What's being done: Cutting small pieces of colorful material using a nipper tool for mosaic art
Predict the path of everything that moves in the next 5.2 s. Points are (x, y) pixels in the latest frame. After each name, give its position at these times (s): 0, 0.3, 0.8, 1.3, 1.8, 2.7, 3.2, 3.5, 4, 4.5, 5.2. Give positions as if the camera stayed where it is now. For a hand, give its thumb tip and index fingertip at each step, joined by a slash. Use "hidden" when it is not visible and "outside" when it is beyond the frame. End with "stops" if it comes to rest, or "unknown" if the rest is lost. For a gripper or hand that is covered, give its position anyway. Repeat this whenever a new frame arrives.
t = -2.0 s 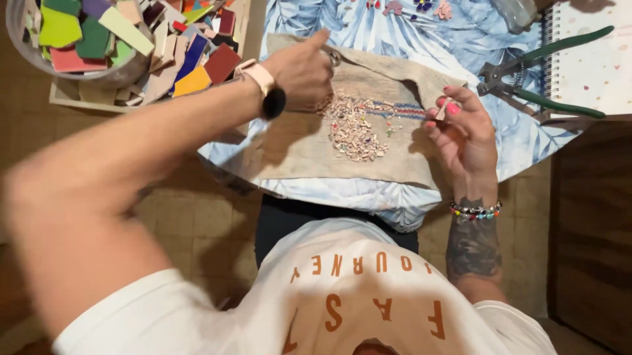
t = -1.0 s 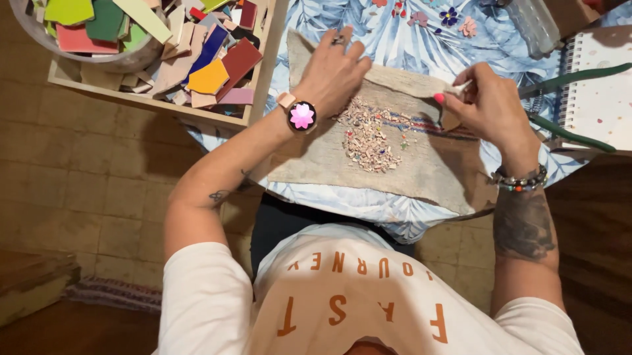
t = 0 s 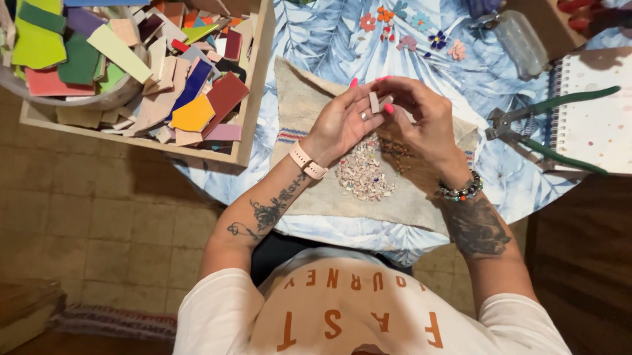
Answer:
small yellow tile strip: (375, 103) (371, 104) (368, 102) (365, 97) (363, 94) (388, 95) (392, 100) (390, 100) (389, 101) (388, 101) (375, 103)
left hand: (358, 84)/(381, 83) (361, 83)/(384, 81) (367, 83)/(385, 84) (369, 90)/(379, 83) (366, 88)/(373, 82) (376, 90)/(375, 92) (381, 95)/(382, 97) (377, 94)/(376, 100) (375, 95)/(375, 102) (375, 94)/(377, 101) (368, 95)/(368, 102)
right hand: (387, 104)/(386, 79) (378, 102)/(383, 87) (370, 111)/(375, 95) (378, 106)/(378, 93) (385, 104)/(386, 98) (388, 102)/(406, 81) (388, 106)/(403, 84) (391, 105)/(402, 84) (388, 107)/(394, 91) (387, 105)/(390, 94) (367, 109)/(373, 98)

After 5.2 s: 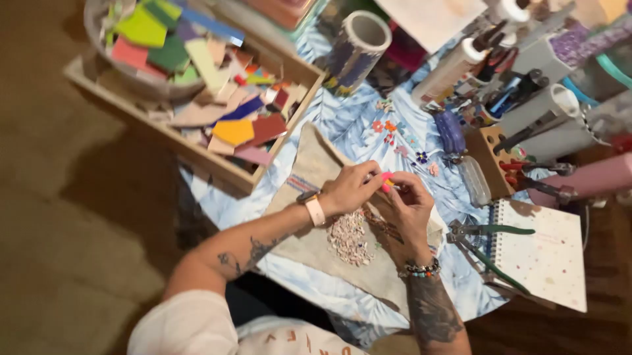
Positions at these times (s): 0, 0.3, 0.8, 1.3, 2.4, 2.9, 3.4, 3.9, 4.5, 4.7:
small yellow tile strip: (389, 182) (381, 184) (376, 183) (378, 186) (385, 192) (389, 193) (391, 193) (394, 189) stops
left hand: (386, 175)/(382, 181) (379, 178)/(376, 181) (369, 179)/(368, 183) (374, 180)/(370, 186) (380, 186)/(375, 192) (383, 188)/(378, 195) (388, 186)/(382, 195) (394, 183)/(386, 194) stops
right hand: (383, 185)/(390, 178) (374, 186)/(382, 180) (370, 186)/(380, 179) (378, 187)/(382, 179) (381, 197)/(384, 185) (384, 197)/(387, 187) (385, 193)/(386, 185) (390, 192)/(388, 184) stops

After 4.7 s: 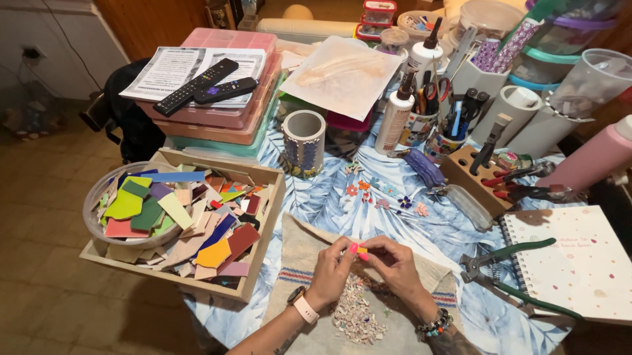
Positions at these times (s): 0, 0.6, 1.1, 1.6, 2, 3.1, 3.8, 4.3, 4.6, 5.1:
green-handled tile nippers: (499, 270) (499, 270) (502, 274) (507, 269) (475, 298) (458, 299) (409, 284) (405, 267) (398, 237) (387, 248)
small yellow tile strip: (361, 250) (362, 258) (361, 260) (359, 256) (376, 270) (371, 254) (350, 240) (349, 242) (348, 247) (356, 252)
left hand: (356, 245)/(360, 256) (355, 253)/(357, 263) (353, 256)/(353, 267) (351, 254)/(350, 265) (369, 263)/(366, 275) (375, 254)/(373, 262) (348, 237)/(351, 247) (344, 240)/(347, 249) (346, 242)/(346, 250) (353, 249)/(354, 254)
right hand: (363, 255)/(360, 246) (380, 273)/(382, 247) (496, 302)/(515, 300) (514, 304)/(524, 302) (493, 335)/outside (476, 330)/(467, 341) (420, 305)/(422, 299) (402, 293)/(399, 274) (404, 257)/(399, 240) (402, 265)/(398, 252)

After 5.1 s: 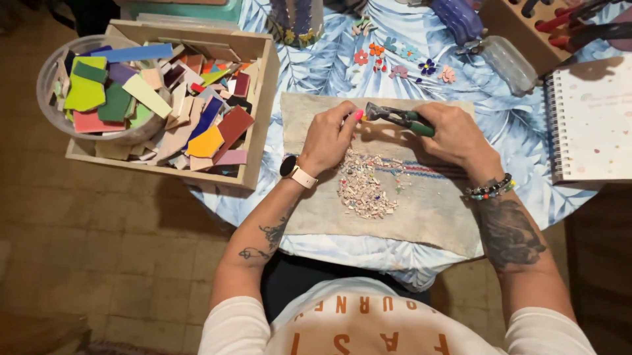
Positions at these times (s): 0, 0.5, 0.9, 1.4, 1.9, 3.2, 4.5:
right hand: (417, 130)/(413, 117) (419, 135)/(417, 121) (418, 134)/(419, 123) (418, 136)/(421, 127) (420, 134)/(422, 127) (415, 132)/(421, 127) (417, 132)/(417, 124)

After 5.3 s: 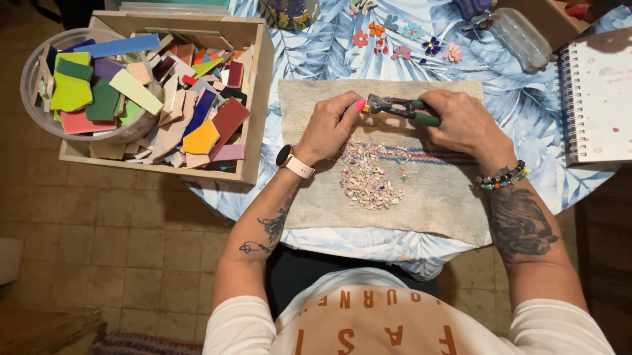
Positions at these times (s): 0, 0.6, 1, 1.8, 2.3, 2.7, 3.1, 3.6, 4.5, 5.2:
left hand: (361, 102)/(367, 111) (358, 102)/(364, 109) (353, 100)/(358, 109) (356, 102)/(360, 107) (361, 102)/(361, 112) (363, 104)/(363, 112) (364, 105)/(363, 114) (361, 104)/(363, 115) (362, 106)/(363, 114) (353, 118)/(355, 108)
right hand: (419, 117)/(420, 106) (423, 123)/(422, 108) (423, 123)/(422, 108) (425, 116)/(430, 104) (421, 118)/(419, 97) (419, 122)/(415, 102) (418, 121)/(415, 104) (419, 119)/(418, 107) (420, 119)/(421, 106) (430, 122)/(432, 102)

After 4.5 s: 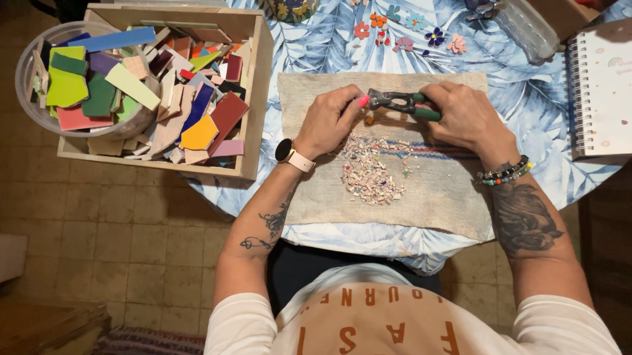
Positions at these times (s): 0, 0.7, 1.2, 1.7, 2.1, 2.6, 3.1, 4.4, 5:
green-handled tile nippers: (404, 103) (405, 98) (403, 100) (411, 88) (411, 89) (412, 86) (412, 83) (402, 114) (409, 93)
tiny yellow square tile chip: (369, 120) (369, 120) (369, 120) (369, 120) (369, 118) (363, 101) (349, 93) (375, 121) (362, 99)
left hand: (362, 98)/(363, 107) (354, 111)/(356, 101) (352, 111)/(354, 100) (354, 107)/(361, 98) (370, 120)/(357, 115) (366, 103)/(353, 99) (355, 101)/(363, 77) (376, 110)/(379, 115) (357, 91)/(357, 95)
right hand: (422, 112)/(423, 99) (432, 115)/(435, 94) (429, 115)/(433, 97) (436, 101)/(440, 87) (432, 100)/(439, 87) (436, 100)/(439, 86) (434, 96)/(438, 85) (390, 128)/(397, 102) (428, 113)/(423, 91)

